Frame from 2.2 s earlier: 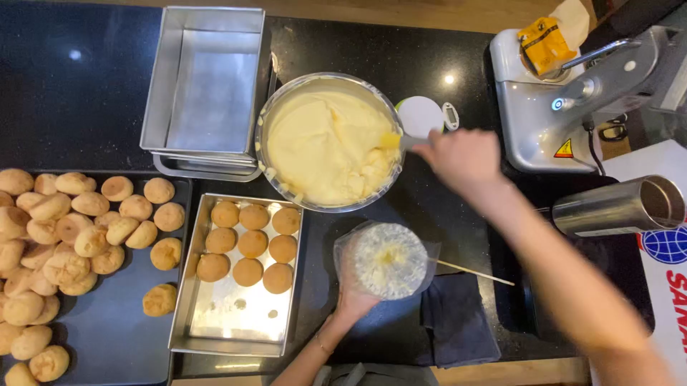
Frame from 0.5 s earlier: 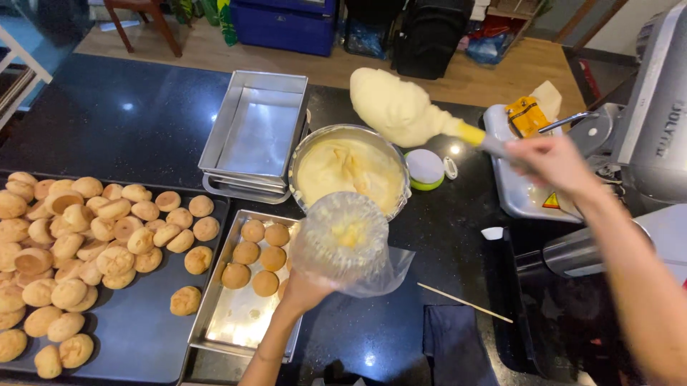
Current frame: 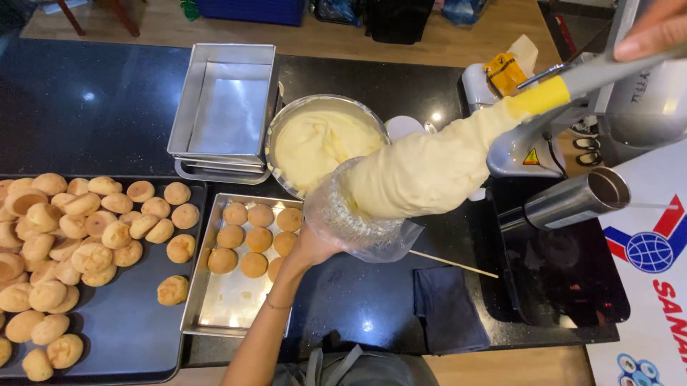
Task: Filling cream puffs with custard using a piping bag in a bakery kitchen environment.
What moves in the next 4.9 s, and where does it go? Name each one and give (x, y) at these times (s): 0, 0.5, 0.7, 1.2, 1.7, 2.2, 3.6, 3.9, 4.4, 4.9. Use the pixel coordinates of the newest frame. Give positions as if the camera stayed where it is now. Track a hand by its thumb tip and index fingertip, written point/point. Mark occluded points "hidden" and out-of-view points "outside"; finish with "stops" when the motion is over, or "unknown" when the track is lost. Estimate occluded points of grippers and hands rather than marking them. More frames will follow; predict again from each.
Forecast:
yellow spatula with grey handle: (486, 85) (511, 80) (462, 112) (450, 242) (554, 107) (366, 159) stops
clear plastic piping bag: (354, 212) (375, 216) (384, 214) (352, 211) (362, 235) (361, 256) (371, 221) (378, 164) (366, 118) (334, 127)
tall clear plastic cup: (347, 218) (369, 222) (381, 220) (350, 219) (358, 240) (360, 258) (366, 248) stops
left hand: (365, 236)/(334, 183) (394, 241)/(354, 194) (401, 243)/(357, 198) (389, 236)/(358, 208) (375, 272)/(335, 225) (368, 288)/(338, 243) (263, 207)/(288, 192) (341, 181)/(339, 149) (430, 74)/(413, 62) (344, 30)/(342, 56)

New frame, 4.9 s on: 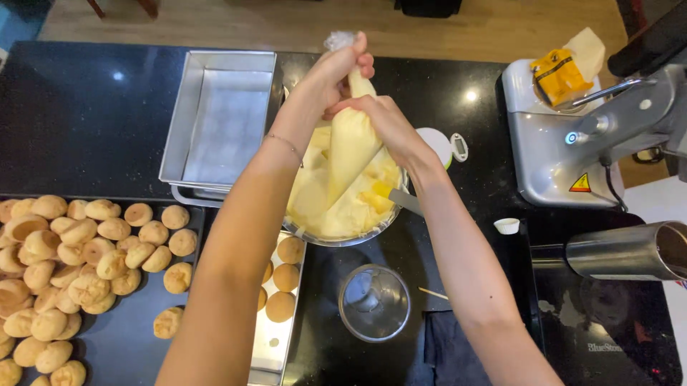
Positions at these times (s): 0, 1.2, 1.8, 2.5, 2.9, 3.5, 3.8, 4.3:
clear plastic piping bag: (350, 145) (385, 169) (408, 226) (449, 256) (299, 279) (182, 345) (83, 383) outside
tall clear plastic cup: (374, 303) (374, 303) (351, 296) (351, 266) stops
round golden cream puff: (30, 351) (30, 351) (30, 351) (30, 351) outside (18, 312) (56, 312) (92, 311)
left hand: (365, 34)/(362, 63) (396, 202)/(385, 142) (335, 300)/(327, 272) (214, 320)/(221, 309) (1, 347)/outside (22, 319)/(33, 303) (54, 319)/(84, 298) (86, 314)/(111, 306)
right hand: (352, 105)/(334, 113) (379, 158)/(380, 149) (443, 211)/(427, 218) (491, 285)/(481, 255) (333, 263)/(313, 273) (230, 355)/(190, 360) outside outside

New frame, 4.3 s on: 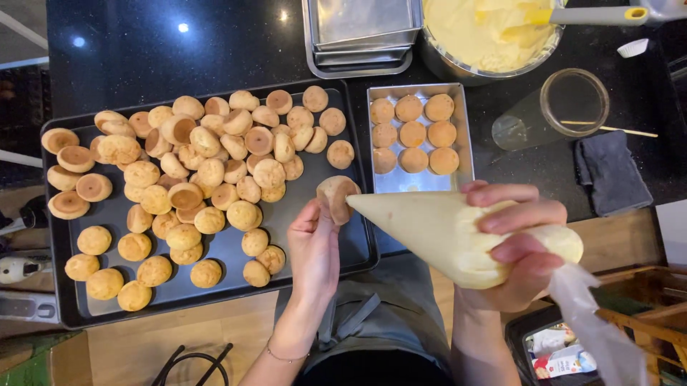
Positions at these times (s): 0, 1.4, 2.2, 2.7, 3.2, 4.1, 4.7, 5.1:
clear plastic piping bag: (451, 231) (474, 196) (464, 201) (472, 198) (490, 192) (536, 196) (475, 189) (463, 187)
round golden cream puff: (337, 198) (357, 187) (363, 187) (370, 186) (379, 185) (381, 196) (388, 183) (388, 183)
round golden cream puff: (268, 174) (268, 174) (268, 174) (268, 174) (268, 174) (268, 174) (262, 179) (314, 223)
left hand: (325, 206)/(339, 196) (332, 190)/(356, 174) (338, 169)/(371, 160) (351, 167)/(381, 159) (362, 164)/(388, 161) (383, 199)/(381, 184) (278, 188)/(259, 166) (304, 217)/(290, 204)
right hand: (569, 266)/(498, 254) (566, 173)/(528, 205) (553, 183)/(509, 212) (566, 174)/(519, 206) (579, 175)/(538, 187) (637, 186)/(604, 197) (570, 166)/(535, 179) (552, 167)/(515, 179)

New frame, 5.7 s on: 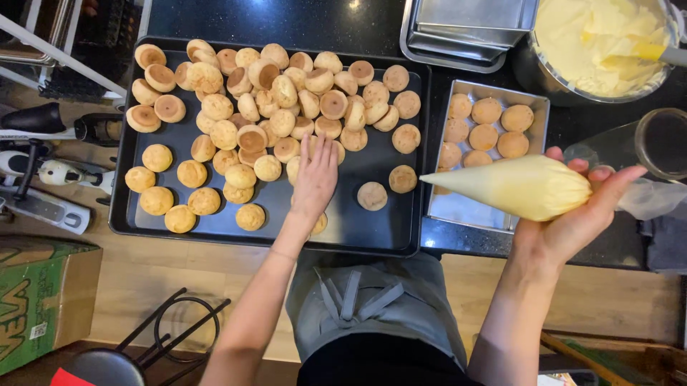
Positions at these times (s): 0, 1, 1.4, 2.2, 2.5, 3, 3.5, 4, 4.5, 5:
clear plastic piping bag: (524, 187) (528, 226) (523, 224) (521, 218) (519, 219) (534, 214) (527, 218) (585, 233) (625, 254) (575, 222)
round golden cream puff: (334, 153) (410, 177) (427, 181) (447, 177) (458, 176) (477, 173) (493, 175) (495, 161) (494, 191) (504, 175)
left hand: (332, 170)/(333, 147) (385, 180)/(403, 173) (398, 184)/(413, 179) (403, 178)/(423, 175) (404, 178)/(428, 174) (420, 178)/(433, 158) (420, 155)/(449, 155) (421, 146)/(455, 143) (464, 204)/(473, 197) (355, 138)/(362, 107)
right hand: (645, 182)/(597, 188) outside/(606, 262) (679, 283)/(587, 252) (683, 249)/(581, 257) (681, 248)/(581, 259) (679, 241)/(596, 237) (641, 252)/(563, 242) outside/(676, 257) outside outside/(658, 237)

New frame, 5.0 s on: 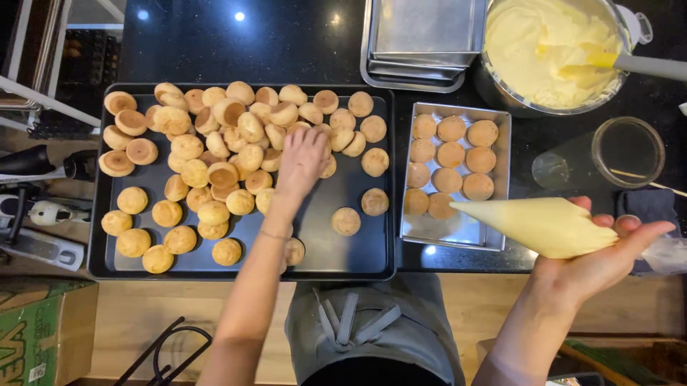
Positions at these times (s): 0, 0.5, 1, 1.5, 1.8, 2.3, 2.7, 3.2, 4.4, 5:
clear plastic piping bag: (542, 225) (491, 231) (451, 225) (451, 220) (450, 219) (455, 220) (461, 222) (454, 227) outside outside
round golden cream puff: (319, 139) (337, 184) (357, 193) (373, 194) (372, 193) (374, 193) (376, 193) (379, 199) (485, 82) (471, 114)
left hand: (324, 160)/(326, 130) (329, 188)/(340, 174) (347, 196)/(364, 182) (355, 194)/(377, 182) (352, 193)/(376, 181) (347, 191)/(379, 180) (346, 193)/(381, 182) (354, 180)/(384, 177) (481, 92)/(466, 71) (471, 121)/(463, 99)
right hand: (671, 238)/(620, 234) (652, 282)/(582, 247) (598, 286)/(524, 242) (583, 248)/(511, 239) (585, 246)/(515, 237) (593, 249)/(525, 240) (603, 252)/(531, 241) (576, 266)/(509, 251) outside outside

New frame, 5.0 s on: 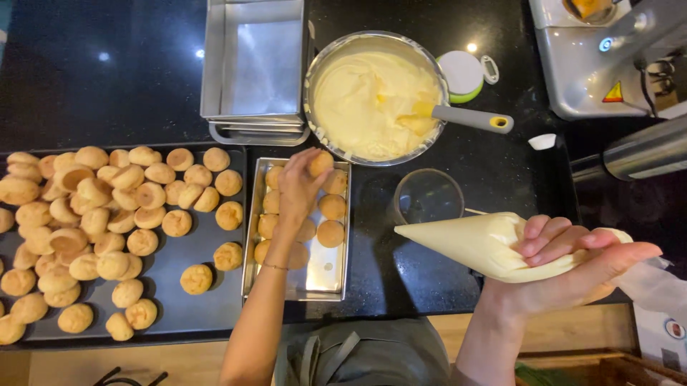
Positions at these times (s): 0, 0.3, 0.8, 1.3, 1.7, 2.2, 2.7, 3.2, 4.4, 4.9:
clear plastic piping bag: (483, 244) (491, 256) (468, 260) (464, 255) (412, 253) (323, 253) (133, 315) (233, 281) (277, 254) (158, 289)
round golden cream puff: (319, 164) (293, 186) (330, 261) (324, 256) (324, 256) (324, 256) hidden hidden hidden hidden
round golden cream puff: (57, 279) (57, 279) (57, 279) (57, 279) (57, 279) (57, 279) (57, 279) (57, 279) (56, 289) (146, 254)
left hand: (327, 168)/(314, 149) (278, 184)/(300, 172) (337, 271)/(328, 240) (291, 268)/(282, 246) (285, 267)/(277, 239) (199, 380)/(198, 324) (100, 208)/(165, 219) (266, 98)/(250, 52) (69, 291)/(49, 276) (138, 270)/(163, 248)
right hand: (644, 268)/(572, 254) (649, 277)/(582, 263) (604, 266)/(557, 262) (587, 254)/(545, 252) (526, 233)/(493, 224) (389, 230)/(383, 211) (178, 277)/(162, 254) (196, 233)/(173, 252) (326, 232)/(295, 253) (199, 301)/(190, 291)

